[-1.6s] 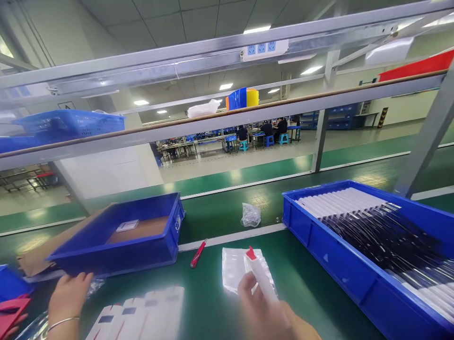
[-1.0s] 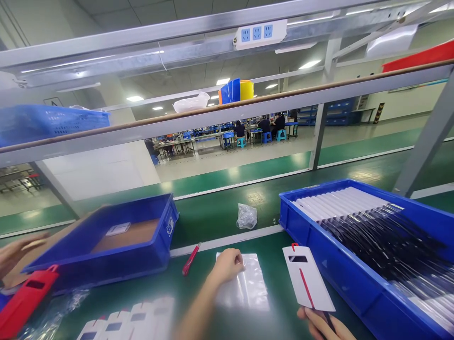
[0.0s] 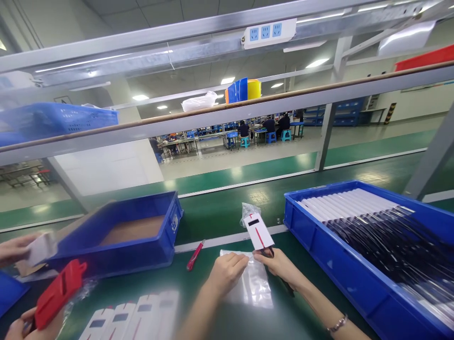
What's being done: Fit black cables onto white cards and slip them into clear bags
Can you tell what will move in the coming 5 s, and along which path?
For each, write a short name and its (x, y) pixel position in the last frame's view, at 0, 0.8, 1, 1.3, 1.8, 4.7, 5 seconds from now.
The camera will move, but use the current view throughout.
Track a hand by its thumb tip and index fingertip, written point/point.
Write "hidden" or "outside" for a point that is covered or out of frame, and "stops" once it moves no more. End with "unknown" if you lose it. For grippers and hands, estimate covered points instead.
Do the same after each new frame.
white card with red stripe and black cable: (259, 233) (262, 244) (257, 250) (257, 253) (257, 256) outside outside
clear plastic bag: (248, 279) (240, 310) (239, 314) (240, 322) (242, 322) hidden hidden
left hand: (244, 264)/(251, 262) (221, 277)/(226, 293) (221, 283)/(226, 299) (230, 290)/(231, 305) (233, 295)/(235, 312) unknown
right hand: (254, 251)/(255, 254) (252, 276)/(253, 281) (246, 288)/(255, 300) (246, 292)/(258, 307) (247, 297)/(255, 311) unknown

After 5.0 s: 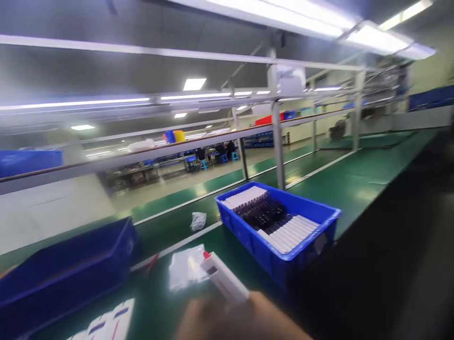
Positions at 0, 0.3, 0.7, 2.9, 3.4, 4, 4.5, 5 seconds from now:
white card with red stripe and black cable: (225, 280) (199, 260) (191, 241) hidden hidden (203, 273) (203, 278) (190, 240)
clear plastic bag: hidden (204, 298) (195, 280) (170, 281) (169, 283) (168, 284) (169, 290) (175, 286)
right hand: (226, 316)/(227, 314) (204, 292)/(203, 294) (187, 265)/(191, 269) unknown

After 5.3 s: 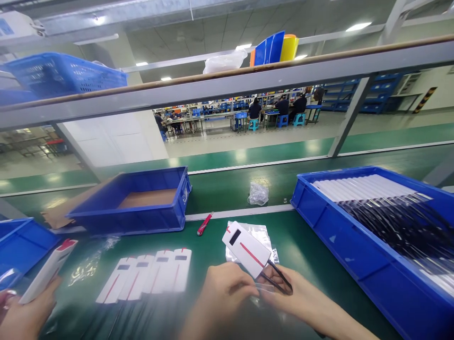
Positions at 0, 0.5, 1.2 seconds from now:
white card with red stripe and black cable: (247, 249) (249, 258) (317, 284)
left hand: (258, 286)/(256, 294) (248, 277)/(252, 290) (246, 274)/(249, 284)
right hand: (259, 295)/(259, 287) (270, 289)/(277, 299) (347, 304)/(347, 310)

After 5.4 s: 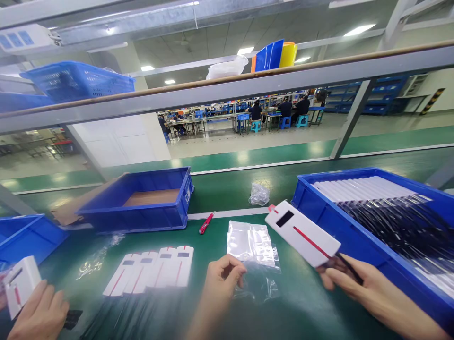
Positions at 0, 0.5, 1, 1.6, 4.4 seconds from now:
white card with red stripe and black cable: (302, 234) (247, 241) (242, 255) (249, 239) (304, 309)
clear plastic bag: (258, 285) (258, 293) (253, 295) (271, 299) (277, 298)
left hand: (245, 265)/(245, 277) (252, 273)/(252, 287) (247, 278)/(244, 287) (261, 287)/(256, 292) (300, 330)/(293, 271)
right hand: (320, 265)/(329, 286) (264, 282)/(262, 276) (257, 287)/(250, 279) (261, 274)/(255, 265) (322, 309)/(342, 330)

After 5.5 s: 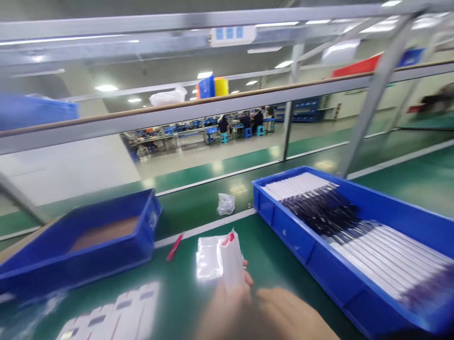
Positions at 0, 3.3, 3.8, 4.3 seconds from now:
white card with red stripe and black cable: (232, 262) hidden hidden (202, 246)
left hand: (253, 286)/(250, 266) (215, 290)/(216, 281) (197, 314)/(202, 300) (188, 283)/(189, 288)

